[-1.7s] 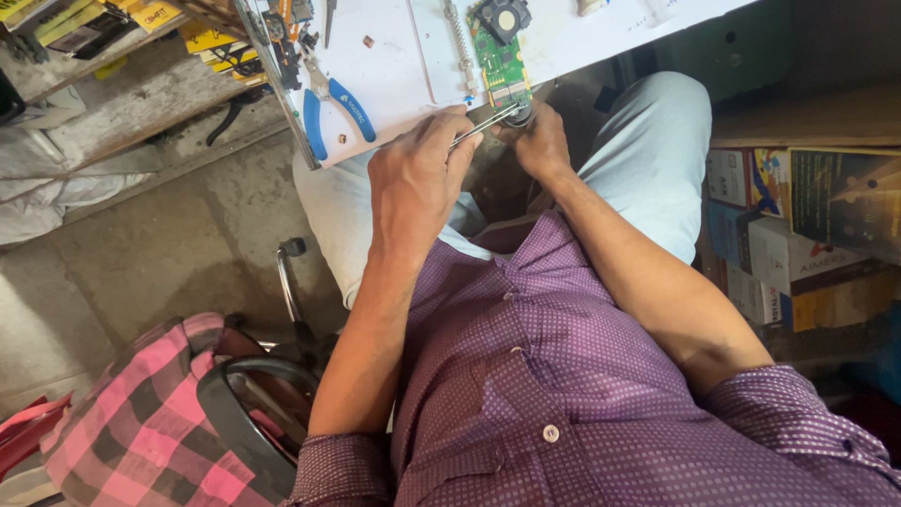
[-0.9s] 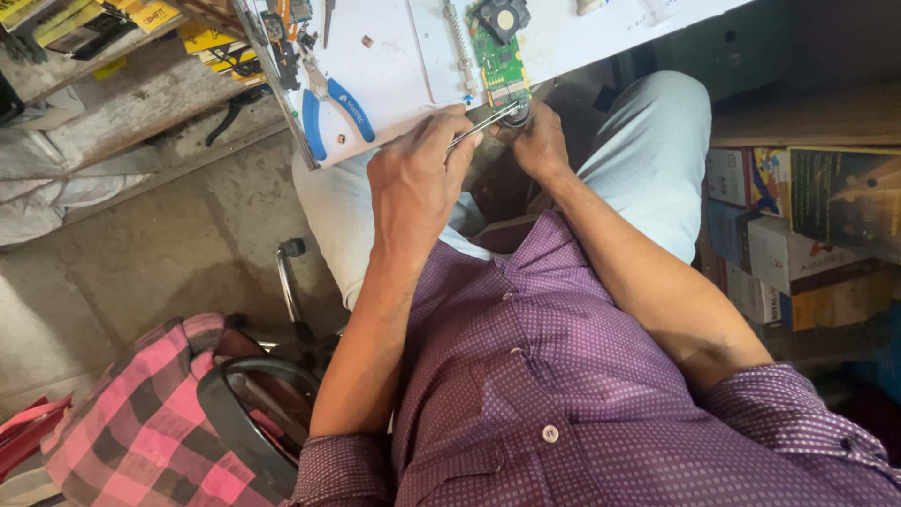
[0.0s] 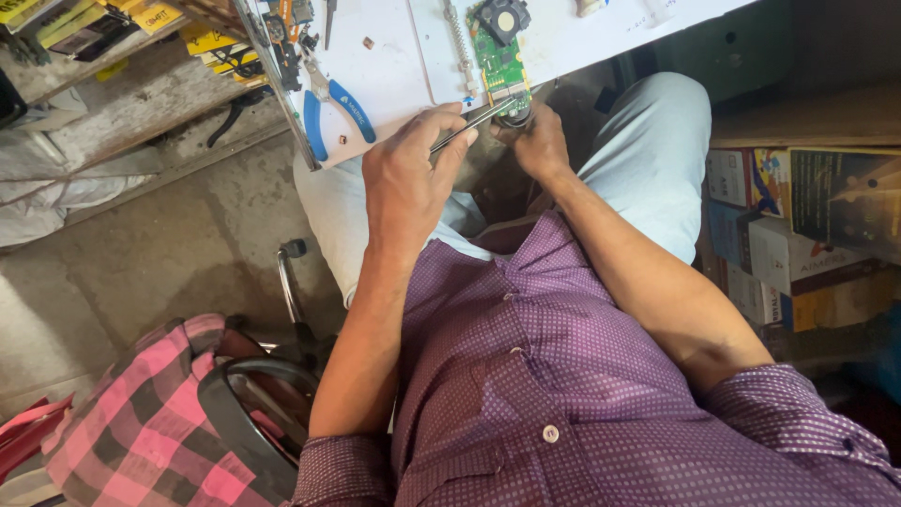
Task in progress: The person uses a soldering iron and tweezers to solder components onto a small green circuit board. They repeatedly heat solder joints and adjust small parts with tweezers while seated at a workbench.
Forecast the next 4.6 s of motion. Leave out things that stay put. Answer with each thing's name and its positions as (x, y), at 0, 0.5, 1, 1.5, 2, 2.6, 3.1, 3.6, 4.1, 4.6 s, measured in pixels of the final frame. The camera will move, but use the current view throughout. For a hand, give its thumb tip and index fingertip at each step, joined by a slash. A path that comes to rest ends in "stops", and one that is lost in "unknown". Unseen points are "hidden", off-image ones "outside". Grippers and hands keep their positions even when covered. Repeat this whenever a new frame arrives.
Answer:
metal tweezers: (470, 125) (419, 124) (371, 96) (356, 58) (349, 26) (350, 5) stops
black and yellow hot air soldering gun: (514, 123) (514, 123) (513, 120) (523, 119) (535, 117) (555, 137) (576, 173) (522, 189) (461, 178) (462, 168)
flux syringe with blue label: (653, 8) (653, 8) (653, 8) (653, 8) (653, 8) (653, 8) (653, 8) (653, 8) (653, 8) outside
left hand: (468, 135)/(456, 125) (422, 129)/(406, 120) (367, 105)/(353, 108) (358, 60)/(340, 66) (350, 31)/(330, 21) (406, 79)/(395, 85) (542, 210)/(532, 162) (532, 218)/(508, 193) (495, 214)/(474, 193) (489, 201)/(471, 180)
right hand: (493, 128)/(502, 111) (494, 131)/(503, 110) (493, 131)/(502, 114) (497, 132)/(508, 114) (506, 130)/(520, 108) (521, 161)/(531, 132) (534, 195)/(549, 168) (626, 148)/(639, 114) outside outside

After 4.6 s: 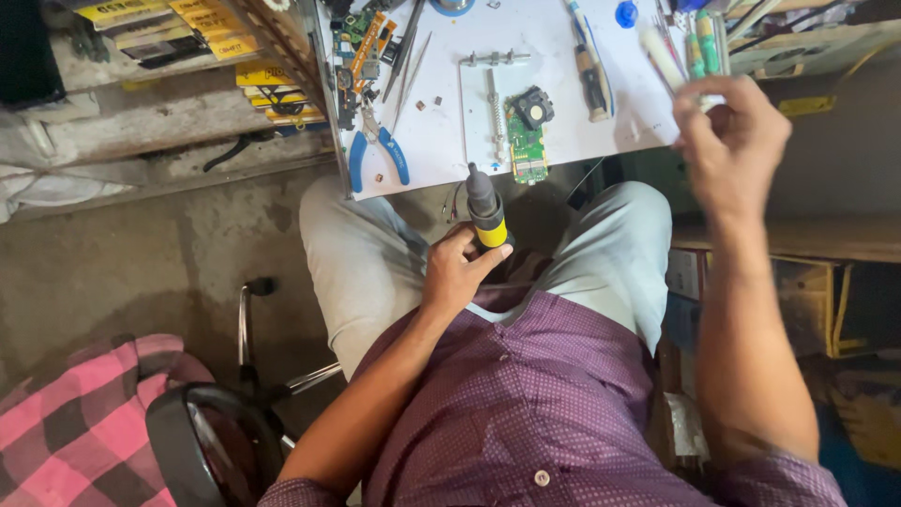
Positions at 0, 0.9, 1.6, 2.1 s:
flux syringe with blue label: (672, 73) (605, 120) (592, 122) (587, 123)
left hand: (506, 250)/(492, 230) (504, 231)/(490, 213) stops
right hand: (678, 104)/(687, 97) (645, 157)/(626, 129) (632, 157)/(612, 134) (629, 158)/(609, 134)

